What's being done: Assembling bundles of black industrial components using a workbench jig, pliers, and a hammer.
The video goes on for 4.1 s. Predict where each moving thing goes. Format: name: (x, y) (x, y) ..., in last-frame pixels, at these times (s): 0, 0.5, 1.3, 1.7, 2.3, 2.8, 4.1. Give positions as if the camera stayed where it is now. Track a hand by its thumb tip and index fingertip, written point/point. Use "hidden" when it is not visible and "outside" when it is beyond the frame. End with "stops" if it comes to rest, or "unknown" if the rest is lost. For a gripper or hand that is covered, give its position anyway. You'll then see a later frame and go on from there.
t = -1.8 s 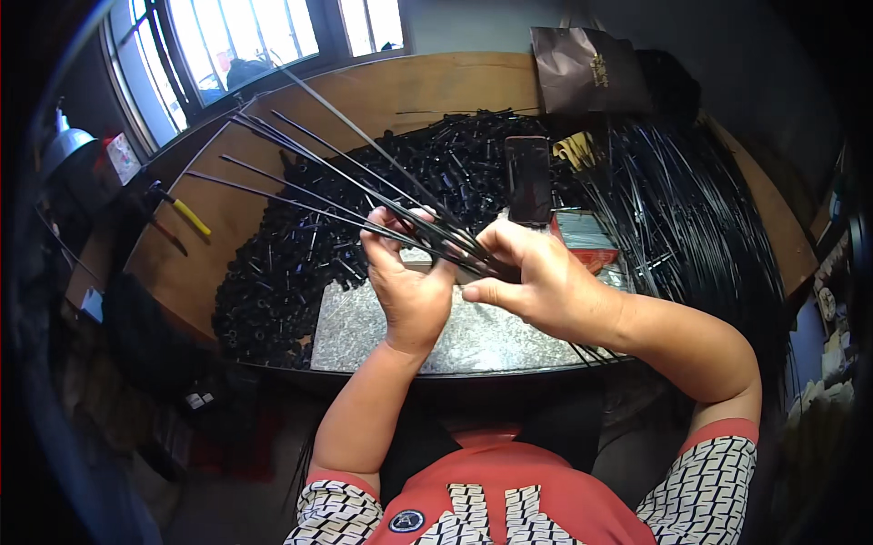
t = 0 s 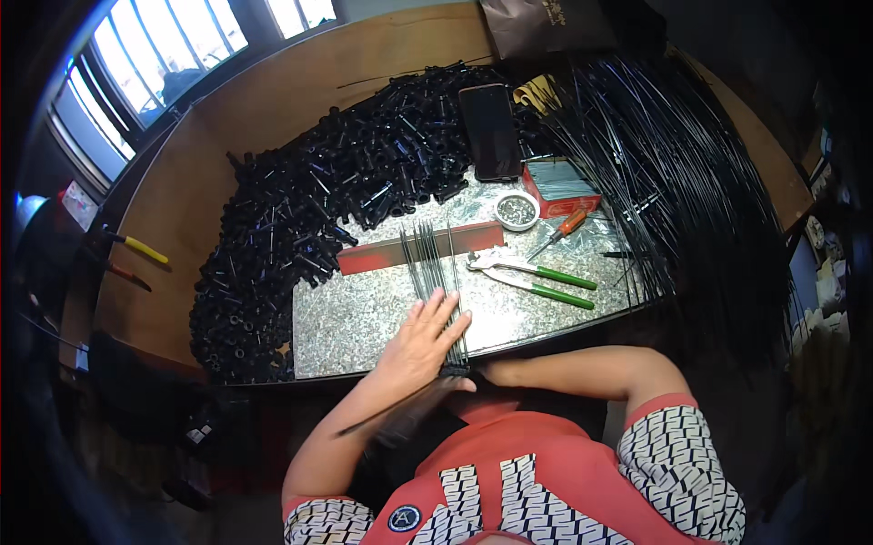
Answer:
thin metal wire: hidden hidden (552, 159) (458, 216) (441, 217) (438, 216) (444, 210)
left hand: (471, 376)/(469, 313) (469, 375)/(462, 309) (439, 341)/(465, 299) (473, 368)/(457, 301) (474, 367)/(458, 300) unknown
right hand: (465, 357)/(451, 344) (531, 327)/(528, 324) (574, 170)/(575, 171) (488, 220)/(468, 211) (465, 223)/(458, 214) (464, 223)/(454, 214) (464, 218)/(467, 217)

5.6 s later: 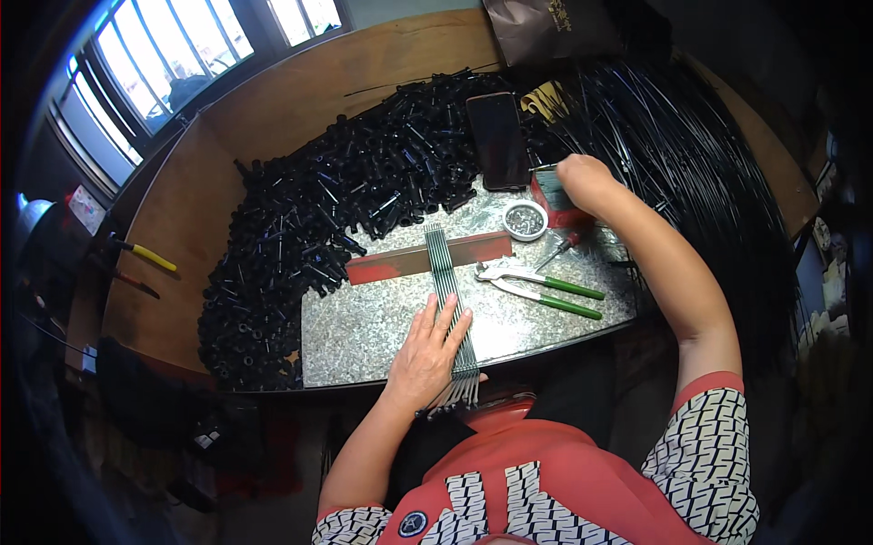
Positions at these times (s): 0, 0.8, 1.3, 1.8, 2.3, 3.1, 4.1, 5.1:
thin metal wire: (546, 168) (460, 215) (453, 220) (450, 222) (443, 224) (437, 225) hidden hidden
thin metal wire: hidden hidden hidden hidden hidden hidden (561, 171) (485, 326)
left hand: (485, 376)/(467, 312) (481, 376)/(466, 309) (480, 376)/(466, 309) (478, 378)/(466, 310) (480, 376)/(467, 310) (479, 377)/(466, 310) (482, 379)/(465, 311) (464, 339)/(468, 318)
right hand: (568, 178)/(570, 183) (488, 220)/(473, 211) (474, 227)/(473, 223) (472, 228)/(470, 223) (468, 226)/(461, 222) (460, 227)/(452, 222) (580, 184)/(579, 187) (550, 328)/(505, 323)

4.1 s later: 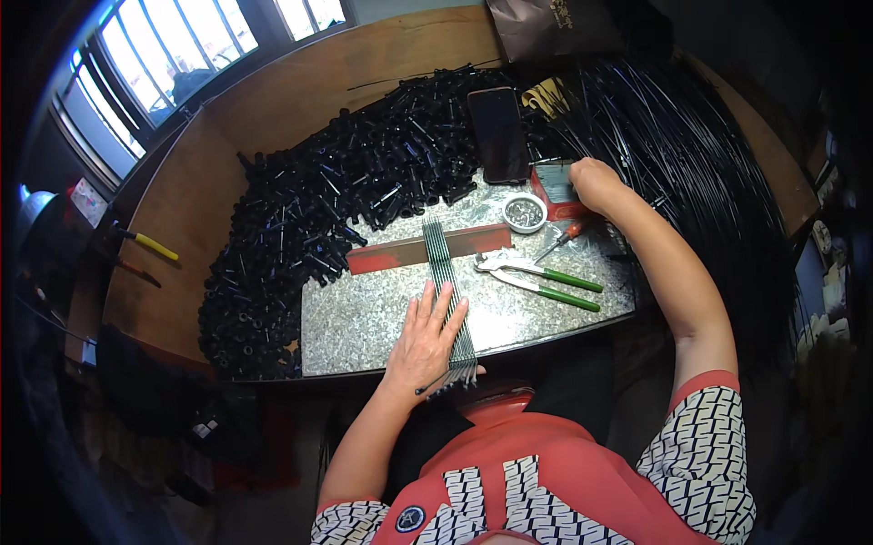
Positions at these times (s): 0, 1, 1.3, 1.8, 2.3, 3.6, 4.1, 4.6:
bundle of black umbrella ribs: (452, 316) (445, 325) (447, 330) (449, 338) (464, 355) (441, 259) (428, 335) (438, 330)
thin metal wire: (561, 166) (482, 309) (472, 315) (480, 322) (471, 352) hidden hidden hidden
left hand: (480, 370)/(464, 301) (462, 324)/(466, 302) (472, 329)/(471, 306) (489, 346)/(483, 317) (510, 373)/(501, 330) (479, 293)/(477, 274) (356, 330)/(375, 324) (414, 344)/(445, 330)
right hand: (579, 179)/(578, 182) (548, 313)/(502, 305) (540, 312)/(490, 298) (544, 304)/(516, 293) (504, 360)/(467, 313) unknown

